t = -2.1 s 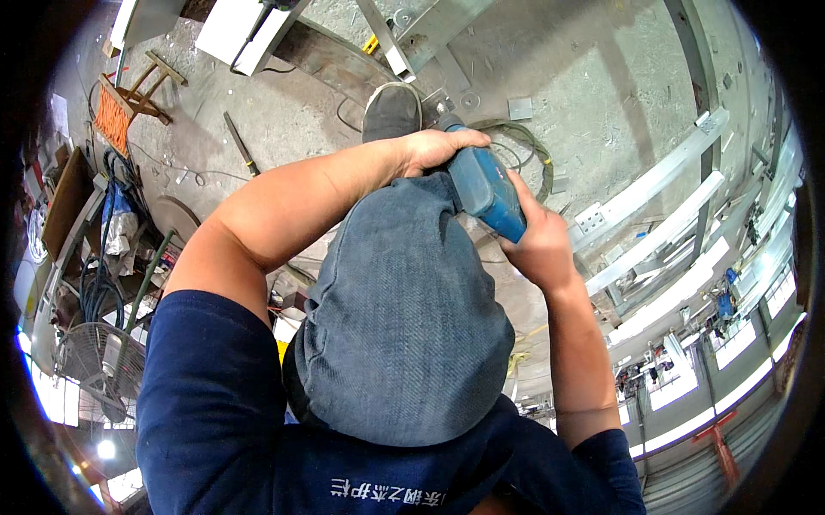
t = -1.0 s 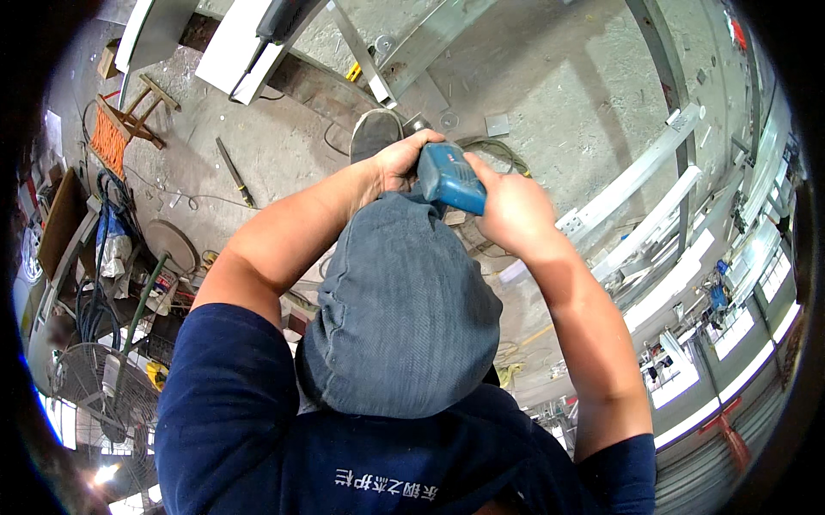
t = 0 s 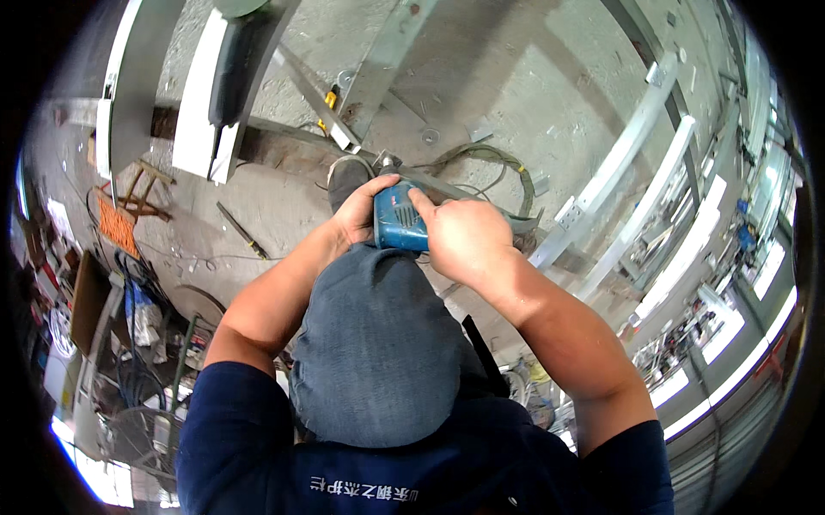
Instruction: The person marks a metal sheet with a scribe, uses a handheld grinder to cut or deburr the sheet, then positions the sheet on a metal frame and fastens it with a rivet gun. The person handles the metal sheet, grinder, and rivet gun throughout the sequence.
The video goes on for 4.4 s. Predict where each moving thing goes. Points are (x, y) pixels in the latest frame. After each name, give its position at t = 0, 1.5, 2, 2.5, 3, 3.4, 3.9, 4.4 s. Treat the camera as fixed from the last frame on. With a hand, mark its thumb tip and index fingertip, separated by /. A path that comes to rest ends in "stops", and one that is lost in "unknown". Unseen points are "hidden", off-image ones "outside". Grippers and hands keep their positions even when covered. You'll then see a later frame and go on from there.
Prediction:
blue corded electric drill: (400, 216) (381, 211) (397, 205) (415, 213) (417, 217) (414, 217) (452, 216) (519, 238)
left hand: (398, 173)/(414, 191) (378, 174)/(400, 192) (391, 165)/(409, 180) (408, 171)/(422, 188) (414, 175)/(423, 192) (412, 176)/(422, 192) (429, 188)/(436, 218) (393, 180)/(393, 198)
right hand: (444, 240)/(421, 193) (414, 236)/(408, 199) (447, 221)/(421, 181) (460, 236)/(433, 189) (463, 240)/(431, 194) (455, 238)/(428, 195) (490, 259)/(473, 200) (517, 287)/(524, 269)

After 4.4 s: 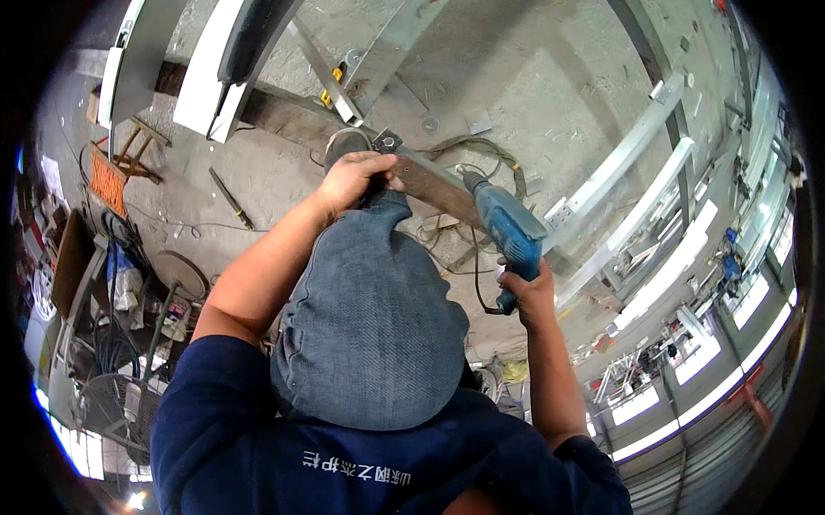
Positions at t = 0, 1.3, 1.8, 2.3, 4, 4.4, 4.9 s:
blue corded electric drill: (511, 229) (519, 301) (501, 337) (428, 400) (269, 351) (254, 364) (245, 375)
metal pliers: hidden hidden hidden hidden (442, 255) (312, 375) (306, 392)
left hand: (394, 156)/(392, 173) (209, 319)/(210, 318) (238, 291)/(229, 275) (382, 396)/(379, 372) (289, 361)/(278, 338) (266, 386)/(262, 352) (256, 400)/(253, 364)
right hand: (504, 277)/(512, 260) (502, 316)/(500, 313) (485, 347)/(482, 340) (386, 421)/(401, 409) (426, 275)/(440, 251) (311, 406)/(336, 362) (297, 420)/(327, 387)

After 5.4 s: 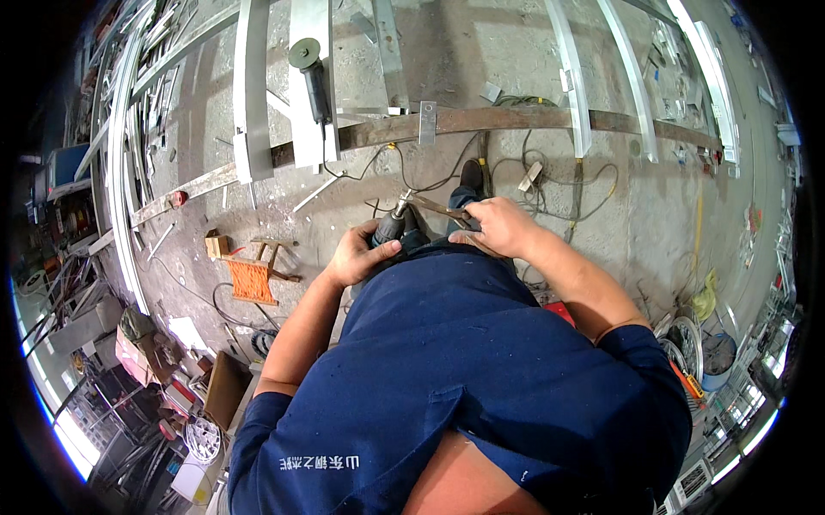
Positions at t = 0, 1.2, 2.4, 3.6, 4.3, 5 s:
blue corded electric drill: (388, 229) (397, 233) (359, 164) (197, 149) (505, 170) (554, 271)
metal pliers: (446, 211) (525, 162) hidden hidden hidden hidden
left hand: (399, 247)/(393, 238) (409, 246)/(403, 236) (300, 92)/(345, 94) (67, 145)/(108, 91) (541, 89)/(542, 113) (606, 276)/(588, 289)
right hand: (452, 241)/(473, 225) (510, 166)/(532, 179) (420, 169)/(409, 194) (697, 383)/(678, 373) (614, 449)/(605, 440) (405, 411)/(399, 404)

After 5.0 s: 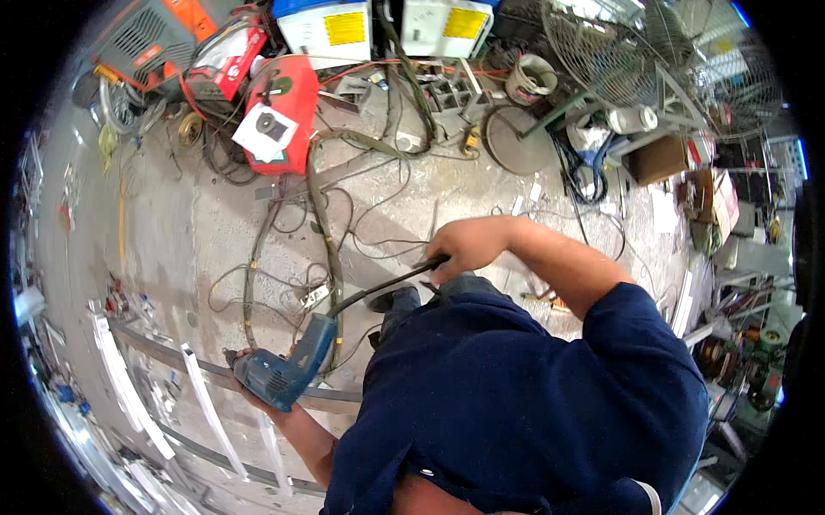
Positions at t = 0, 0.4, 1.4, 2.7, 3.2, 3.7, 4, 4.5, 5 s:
blue corded electric drill: (277, 373) (335, 301) (552, 166) hidden hidden hidden hidden hidden hidden
left hand: (231, 369)/(243, 352) (335, 298)/(342, 294) (425, 342)/(419, 342) (509, 381)/(512, 384) (594, 343)/(592, 341) (568, 373)/(572, 370) (529, 409)/(538, 405) (511, 410)/(515, 407) (502, 420)/(506, 419)
right hand: (436, 283)/(444, 272) (537, 224)/(528, 230) (591, 150)/(590, 151) (553, 188)/(552, 189) (467, 182)/(466, 181) (508, 235)/(504, 234) (542, 262)/(538, 255) (574, 243)/(569, 236) (532, 211)/(527, 209)

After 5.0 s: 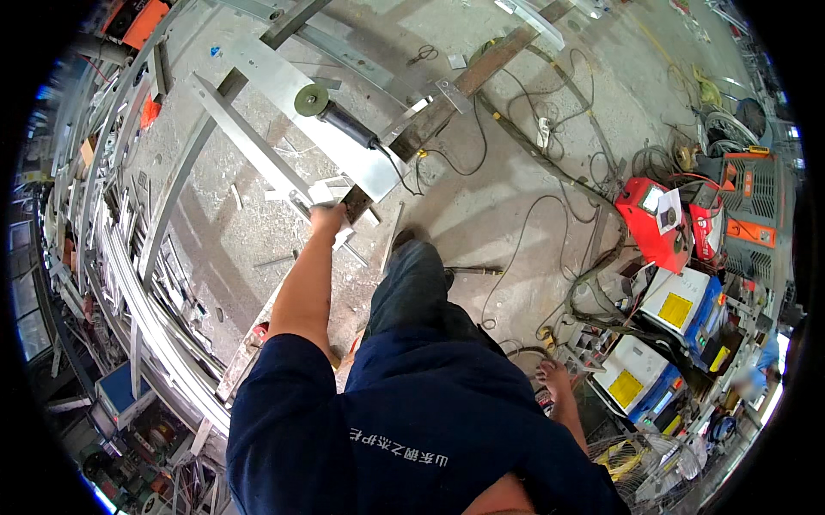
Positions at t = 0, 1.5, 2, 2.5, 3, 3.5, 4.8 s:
small metal plate with holes: (452, 97) (452, 174) (353, 254) (317, 236) (288, 221) (492, 284) (646, 204)
left hand: (340, 207)/(331, 212) (446, 184)/(437, 185) (346, 266)/(339, 271) (281, 342)/(270, 336) (277, 219)/(275, 227) (491, 297)/(472, 292) (642, 218)/(632, 205)
right hand: (541, 365)/(540, 361) (533, 346)/(530, 346) (538, 300)/(535, 300) (497, 320)/(498, 320) (444, 370)/(445, 368) (498, 373)/(499, 369) (638, 338)/(628, 344)

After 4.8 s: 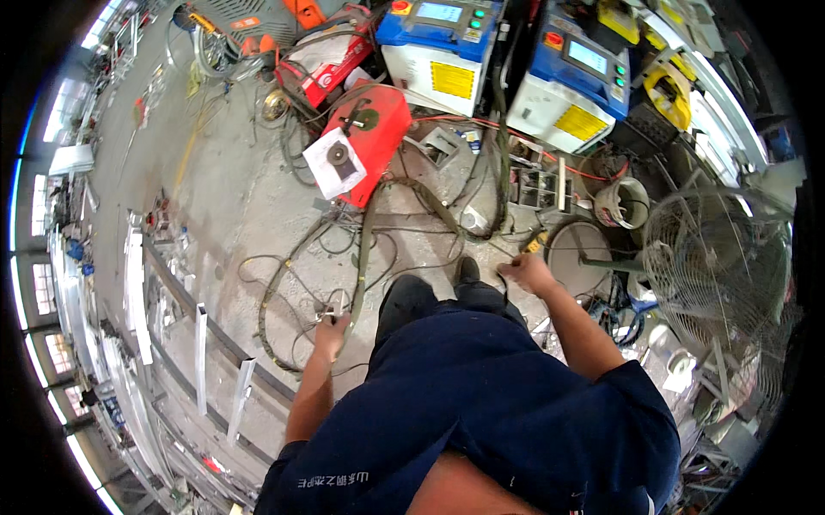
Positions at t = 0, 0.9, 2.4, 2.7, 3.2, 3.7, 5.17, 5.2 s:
small metal plate with holes: (336, 306) (310, 189) hidden hidden hidden hidden hidden hidden
black smartphone: hidden hidden (597, 16) (612, 11) (561, 5) (539, 16) hidden hidden
left hand: (352, 316)/(345, 319) (314, 195)/(313, 210) (324, 157)/(316, 172) (325, 137)/(322, 152) (322, 184)/(316, 197) (325, 176)/(319, 188) (341, 182)/(339, 198) (341, 190)/(339, 207)
right hand: (503, 267)/(515, 274) (512, 232)/(517, 238) (592, 35)/(591, 31) (617, 11)/(612, 10) (582, 6)/(554, 1) (551, 11)/(527, 13) (513, 58)/(519, 65) (513, 55)/(519, 61)

